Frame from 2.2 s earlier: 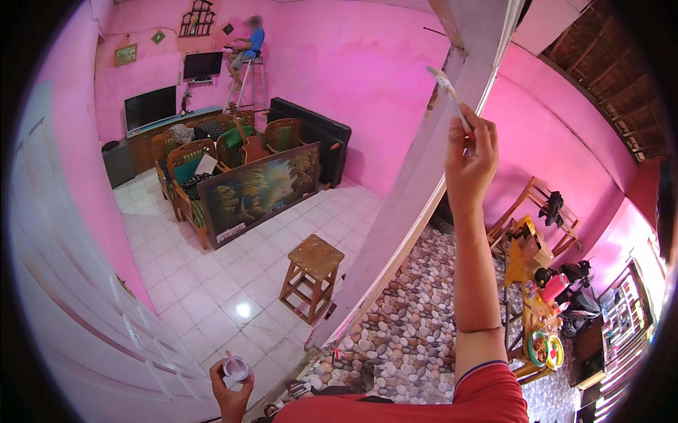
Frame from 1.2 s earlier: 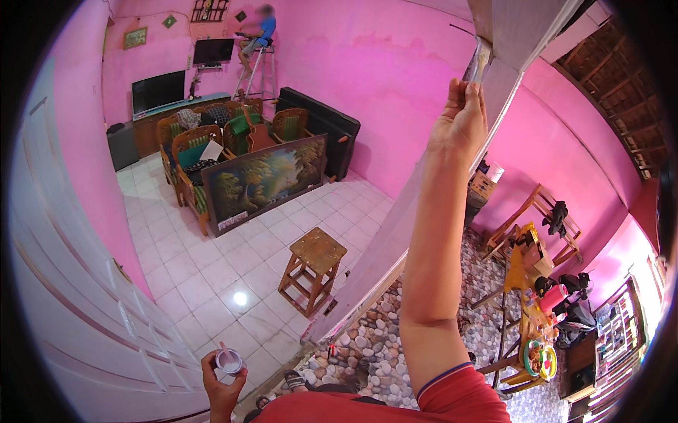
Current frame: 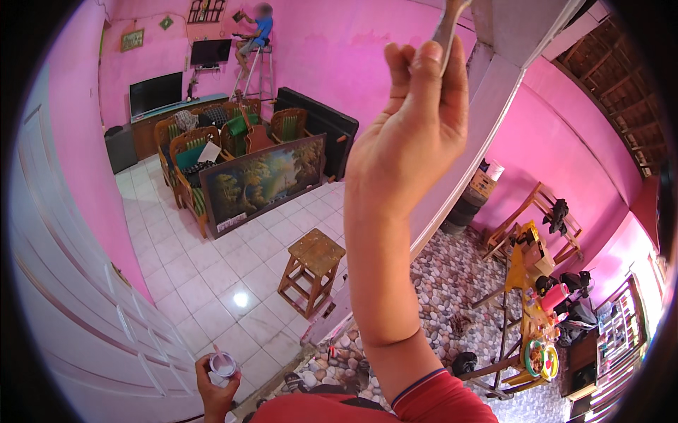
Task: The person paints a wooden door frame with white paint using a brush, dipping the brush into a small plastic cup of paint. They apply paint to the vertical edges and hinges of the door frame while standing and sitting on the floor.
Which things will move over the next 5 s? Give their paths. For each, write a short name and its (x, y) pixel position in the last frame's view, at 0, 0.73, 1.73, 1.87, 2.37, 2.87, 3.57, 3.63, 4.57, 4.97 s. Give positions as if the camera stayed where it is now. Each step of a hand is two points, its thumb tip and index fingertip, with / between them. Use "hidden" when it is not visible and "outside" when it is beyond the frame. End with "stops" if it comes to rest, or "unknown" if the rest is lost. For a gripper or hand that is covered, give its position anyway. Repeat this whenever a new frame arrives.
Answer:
paintbrush: (447, 26) (467, 29) outside (438, 4) (453, 45) (461, 45) hidden hidden (457, 61) (297, 159)
small plastic paint cup: (221, 367) (226, 369) (227, 375) (225, 376) (228, 372) (223, 373) (212, 389) (212, 389) (224, 377) (223, 371)
left hand: (238, 376)/(213, 358) (244, 378)/(217, 362) (245, 383)/(216, 370) (244, 382)/(215, 371) (246, 380)/(217, 366) (242, 381)/(213, 367) (231, 394)/(201, 384) (231, 394)/(201, 384) (244, 384)/(215, 372) (240, 377)/(210, 362)
right hand: (434, 53)/(444, 38) (456, 61)/(458, 49) (430, 25)/(445, 12) (435, 37)/(445, 27) (444, 73)/(441, 68) (460, 69)/(446, 63) unknown

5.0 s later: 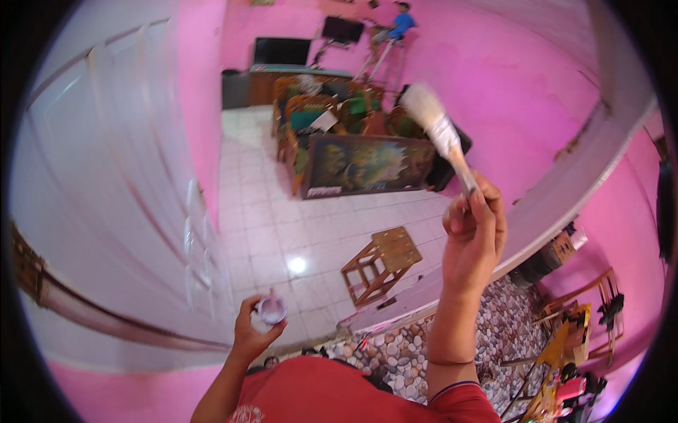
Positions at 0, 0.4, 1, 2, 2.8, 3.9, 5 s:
paintbrush: (450, 146) (336, 270) (296, 291) (304, 280) (285, 267) hidden outside
small plastic paint cup: (270, 312) (274, 293) (277, 298) (269, 295) (257, 300) (211, 346) (229, 329)
left hand: (283, 324)/(263, 299) (288, 311)/(265, 280) (290, 315)/(265, 285) (283, 309)/(259, 281) (274, 313)/(243, 288) (232, 349)/(197, 340) (249, 337)/(218, 319)
right hand: (482, 195)/(475, 179) (373, 264)/(369, 258) (316, 286)/(310, 279) (336, 263)/(330, 265) (326, 236)/(323, 250) unknown

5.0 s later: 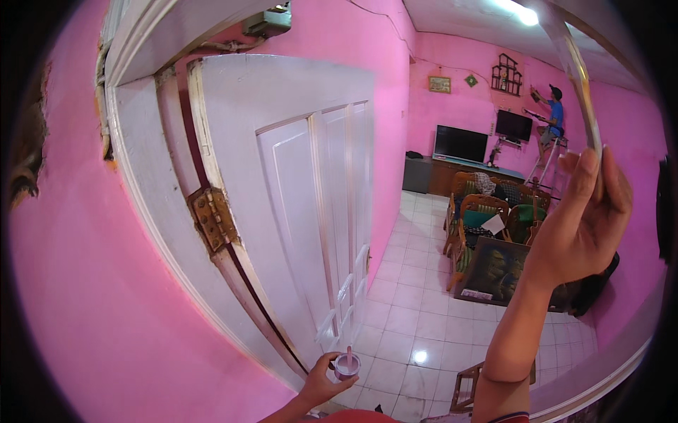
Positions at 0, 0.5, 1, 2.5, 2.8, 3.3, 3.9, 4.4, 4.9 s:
paintbrush: (581, 87) (434, 57) (266, 63) (203, 87) (212, 107) (208, 103) (414, 39) (593, 88) (599, 145)
small plastic paint cup: (346, 366) (347, 366) (335, 365) (322, 369) (322, 370) (322, 371) (335, 370) (355, 374) (366, 376)
left hand: (358, 379)/(342, 355) (358, 380)/(344, 355) (348, 378)/(330, 355) (336, 380)/(316, 359) (335, 380)/(315, 359) (336, 382)/(317, 360) (348, 383)/(332, 359) (365, 388)/(353, 361) (375, 391)/(365, 365)
right hand: (579, 161)/(597, 150) (452, 118)/(471, 92) (301, 106)/(299, 84) (227, 110)/(216, 95) (241, 126)/(230, 115) (236, 125)/(230, 113) (441, 84)/(462, 62) (602, 146)/(618, 139) (623, 205)/(631, 185)

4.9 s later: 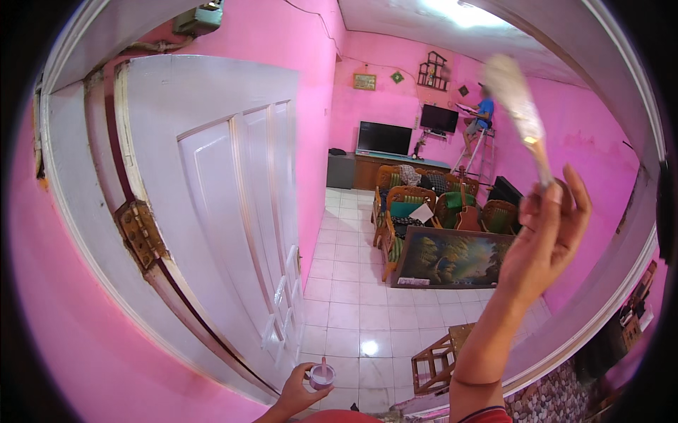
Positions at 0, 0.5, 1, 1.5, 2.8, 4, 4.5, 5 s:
paintbrush: (530, 132) (519, 79) (587, 124) (596, 132) (599, 146) (635, 193) stops
small plastic paint cup: (321, 376) (324, 377) (333, 377) (336, 379) (343, 373) (346, 373) (353, 373) (359, 377)
left hand: (334, 390)/(317, 365) (335, 391)/(321, 369) (343, 391)/(327, 367) (347, 392)/(334, 370) (352, 387)/(341, 363) (353, 388)/(347, 365) (358, 388)/(355, 366) (363, 392)/(361, 369)
right hand: (558, 186)/(566, 167) (536, 123)/(540, 100) (588, 182)/(591, 164) (592, 178)/(594, 165) (595, 176)/(605, 165) (632, 206)/(628, 205) (630, 217)/(630, 217) (632, 216)/(633, 215)

